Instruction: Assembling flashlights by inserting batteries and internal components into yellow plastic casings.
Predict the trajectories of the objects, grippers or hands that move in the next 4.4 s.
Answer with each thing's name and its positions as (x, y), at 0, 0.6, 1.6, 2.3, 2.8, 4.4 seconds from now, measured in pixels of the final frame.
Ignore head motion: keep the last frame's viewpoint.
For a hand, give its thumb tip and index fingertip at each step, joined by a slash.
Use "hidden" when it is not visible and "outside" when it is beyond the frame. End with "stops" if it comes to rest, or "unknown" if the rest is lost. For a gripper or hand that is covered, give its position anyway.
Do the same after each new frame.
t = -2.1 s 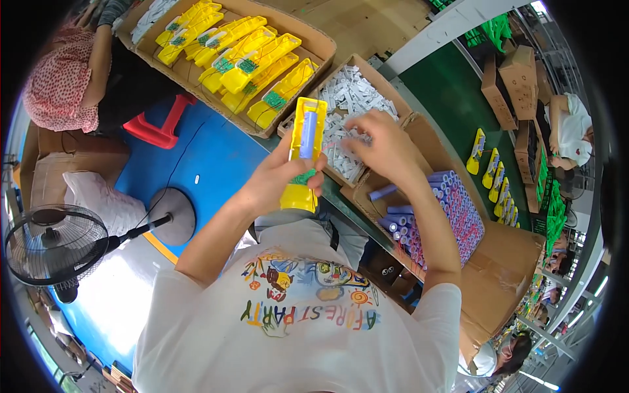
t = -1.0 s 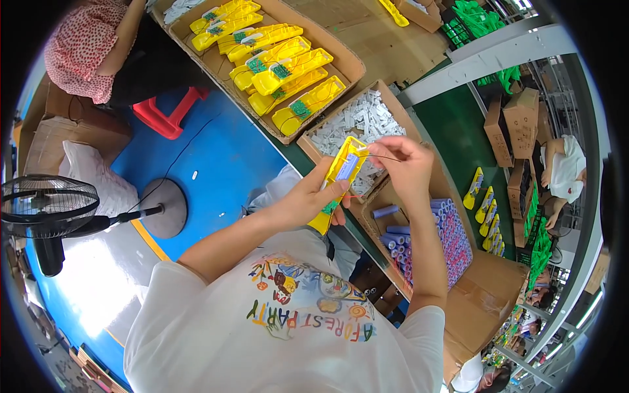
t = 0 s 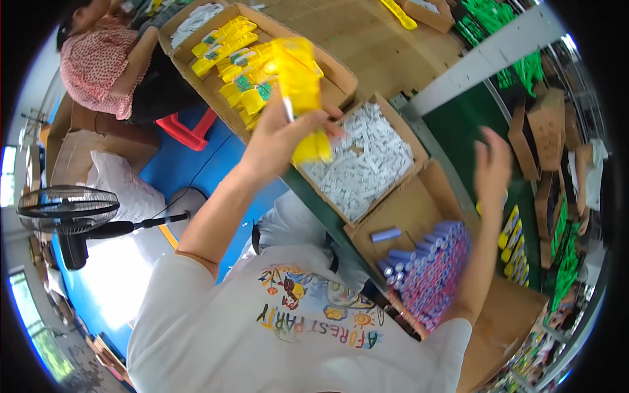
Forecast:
yellow flashlight casing: (418, 214) (487, 211) stops
yellow flashlight casing: (302, 100) (355, 196) (336, 193) (330, 201) (339, 199) (486, 194)
yellow flashlight casing: (256, 81) (256, 81) (256, 81) (256, 81) (256, 81) (331, 186)
purple battery: (448, 209) (500, 213) stops
purple battery: (385, 235) hidden (343, 182) (340, 184) (349, 187) (489, 189)
small white plastic piece: hidden hidden hidden (364, 162) (349, 167) hidden
left hand: (322, 120)/(312, 92) (352, 213)/(366, 182) (336, 219)/(346, 191) (322, 206)/(336, 188) (335, 209)/(341, 198) (332, 204)/(348, 175)
right hand: (479, 145)/(484, 130) (358, 218)/(361, 219) (350, 187)/(358, 183) (363, 160)/(360, 155) (357, 169)/(369, 181) (346, 237)/(343, 221)

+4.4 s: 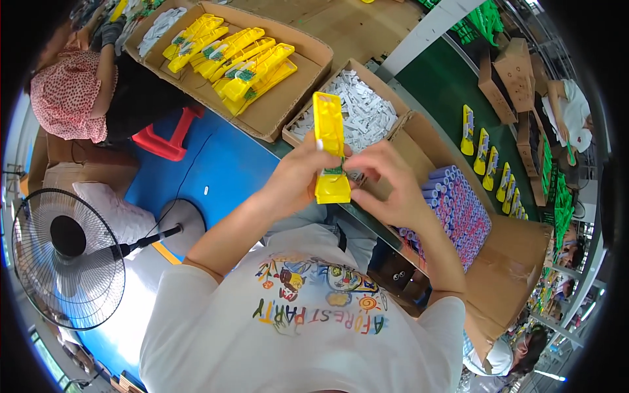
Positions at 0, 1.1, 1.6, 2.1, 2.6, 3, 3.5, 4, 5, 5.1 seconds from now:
yellow flashlight casing: (330, 147) (378, 169) (369, 181) (374, 195) (336, 171) (300, 154) (330, 176) (356, 173) hidden hidden
purple battery: hidden hidden hidden (402, 182) (346, 147) (301, 137) (337, 158) (367, 158) hidden hidden
small white plastic piece: hidden hidden hidden hidden hidden (346, 133) (358, 126) (366, 125) hidden hidden
left hand: (337, 160)/(344, 135) (375, 181)/(381, 154) (368, 191)/(376, 167) (374, 207)/(384, 185) (336, 178)/(348, 156) (301, 164)/(309, 137) (332, 171)/(337, 168) (355, 177)/(359, 161) (337, 105)/(368, 108) (336, 110)/(364, 110)
right hand: (355, 192)/(351, 175) (386, 187)/(388, 178) (372, 207)/(379, 203) (401, 209)/(398, 198) (356, 190)/(336, 172) (354, 135)/(351, 130) (362, 124)/(357, 117) (381, 127)/(382, 125) (365, 150)/(358, 127) (365, 153)/(359, 134)

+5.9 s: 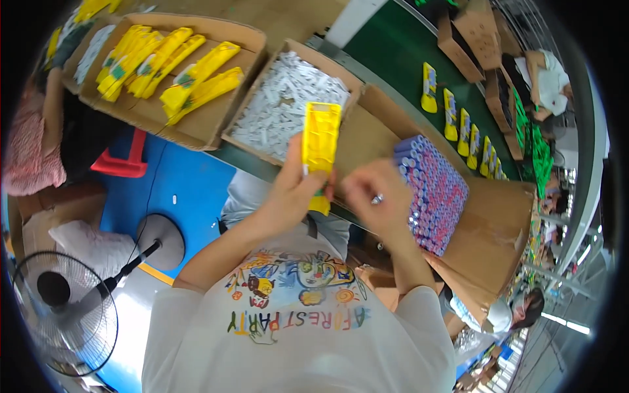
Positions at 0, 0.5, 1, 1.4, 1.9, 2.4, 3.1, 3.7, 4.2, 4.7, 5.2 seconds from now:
yellow flashlight casing: (319, 155) (338, 182) (252, 142) (273, 163) (295, 164) (360, 142) (424, 90) stops
yellow flashlight casing: (201, 76) (201, 76) (201, 76) (201, 76) (201, 76) (201, 76) (283, 136) (281, 148) (307, 161) (329, 178) (313, 179)
purple battery: hidden (371, 158) (249, 121) (274, 144) (298, 145) (369, 121) (428, 85) stops
purple battery: hidden hidden hidden hidden hidden hidden hidden hidden hidden (391, 143) (321, 159)
left hand: (324, 174)/(324, 138) (343, 198)/(350, 160) (264, 150)/(258, 117) (278, 172)/(277, 136) (296, 165)/(299, 149) (288, 132)/(297, 112) (271, 108)/(294, 105) (286, 164)/(284, 126) (310, 172)/(306, 136) (324, 199)/(336, 163) (315, 195)/(324, 156)
right hand: (350, 182)/(357, 173) (383, 178)/(382, 163) (309, 124)/(299, 109) (313, 116)/(311, 109) (314, 123)/(311, 105) (377, 86)/(371, 75) (312, 157)/(291, 151) (318, 173)/(316, 165) (315, 187)/(321, 183) (391, 167)/(395, 153) (333, 189)/(320, 178)

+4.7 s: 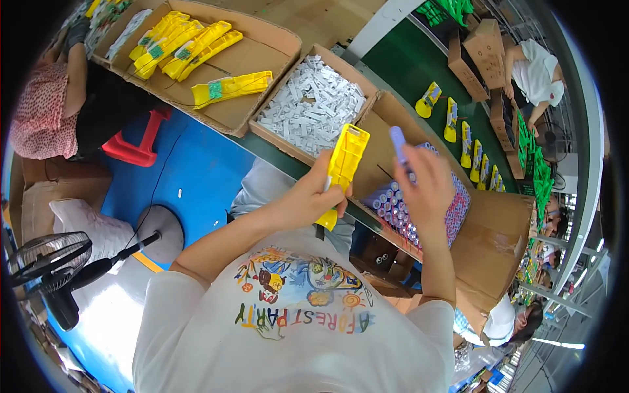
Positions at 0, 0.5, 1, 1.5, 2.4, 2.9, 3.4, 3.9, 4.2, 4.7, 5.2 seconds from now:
yellow flashlight casing: (341, 175) (327, 174) (331, 188) (281, 155) (297, 160) (428, 73) (435, 93) stops
yellow flashlight casing: (232, 88) (232, 88) (232, 88) (232, 88) (232, 88) (229, 93) (340, 114) (353, 146) (351, 149) (360, 156) (353, 164)
purple battery: (400, 147) (338, 155) (339, 195) (283, 133) (301, 147) (439, 68) (438, 88) stops
small white plastic piece: hidden hidden hidden (323, 104) (305, 119) hidden hidden hidden hidden hidden hidden
left hand: (336, 192)/(350, 160) (330, 185)/(340, 153) (333, 205)/(315, 166) (284, 139)/(295, 141) (306, 161)/(300, 138) (205, 106)/(218, 76) (345, 115)/(348, 105) (347, 170)/(352, 131) (354, 159)/(356, 139) (351, 174)/(361, 147) (355, 180)/(357, 145)
right hand: (399, 168)/(404, 155) (346, 181)/(336, 168) (329, 153)/(331, 167) (324, 112)/(325, 108) (317, 122)/(320, 108) (451, 62)/(449, 60) (384, 121)/(375, 106) (359, 150)/(361, 146) (355, 164)/(364, 156) (412, 158)/(417, 149) (371, 167)/(370, 182)

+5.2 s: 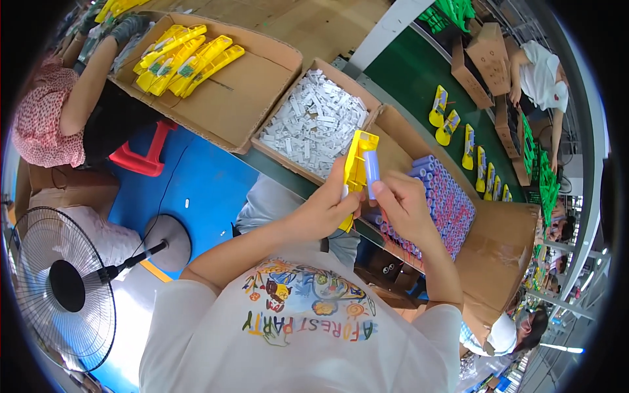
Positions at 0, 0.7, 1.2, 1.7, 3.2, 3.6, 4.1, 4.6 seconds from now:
yellow flashlight casing: (356, 180) (288, 152) (310, 164) (318, 165) (458, 138) (468, 139) stops
yellow flashlight casing: hidden hidden (209, 69) (209, 69) (207, 65) (334, 137) (339, 166) (351, 180)
purple battery: (372, 175) (297, 138) (321, 148) (326, 156) hidden (470, 134) stops
small white plastic piece: hidden (344, 113) (352, 95) (329, 123) hidden hidden hidden hidden
left hand: (358, 196)/(360, 160) (298, 167)/(299, 132) (315, 156)/(320, 149) (327, 172)/(327, 156) (183, 76)/(196, 45) (331, 137)/(347, 134) (345, 170)/(347, 146) (359, 196)/(363, 165)
right hand: (374, 183)/(374, 197) (338, 120)/(336, 114) (346, 105)/(346, 92) (338, 126)/(347, 124) (457, 127)/(466, 122) (372, 178)/(360, 164) (348, 176)/(355, 172) (412, 177)/(419, 165)

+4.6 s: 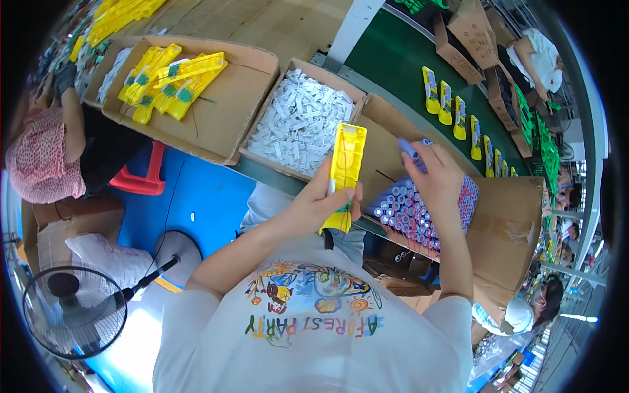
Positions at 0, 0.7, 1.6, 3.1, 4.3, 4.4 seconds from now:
yellow flashlight casing: (343, 177) (262, 161) (284, 165) hidden (423, 92) (423, 92)
yellow flashlight casing: (190, 68) (190, 68) (190, 68) (246, 94) (343, 181) (339, 179)
purple battery: (411, 153) (259, 142) (279, 146) hidden (425, 86) (425, 86)
purple battery: hidden hidden hidden hidden (364, 159) (344, 161)
left hand: (352, 193)/(352, 160) (273, 171)/(266, 137) (288, 161)/(285, 135) (261, 83)/(270, 89) (350, 196)/(355, 163) (344, 190)/(346, 153)
right hand: (406, 165)/(411, 152) (303, 131)/(292, 122) (304, 150)/(322, 136) (394, 60)/(391, 42) (377, 180)/(366, 166) (361, 189)/(347, 174)

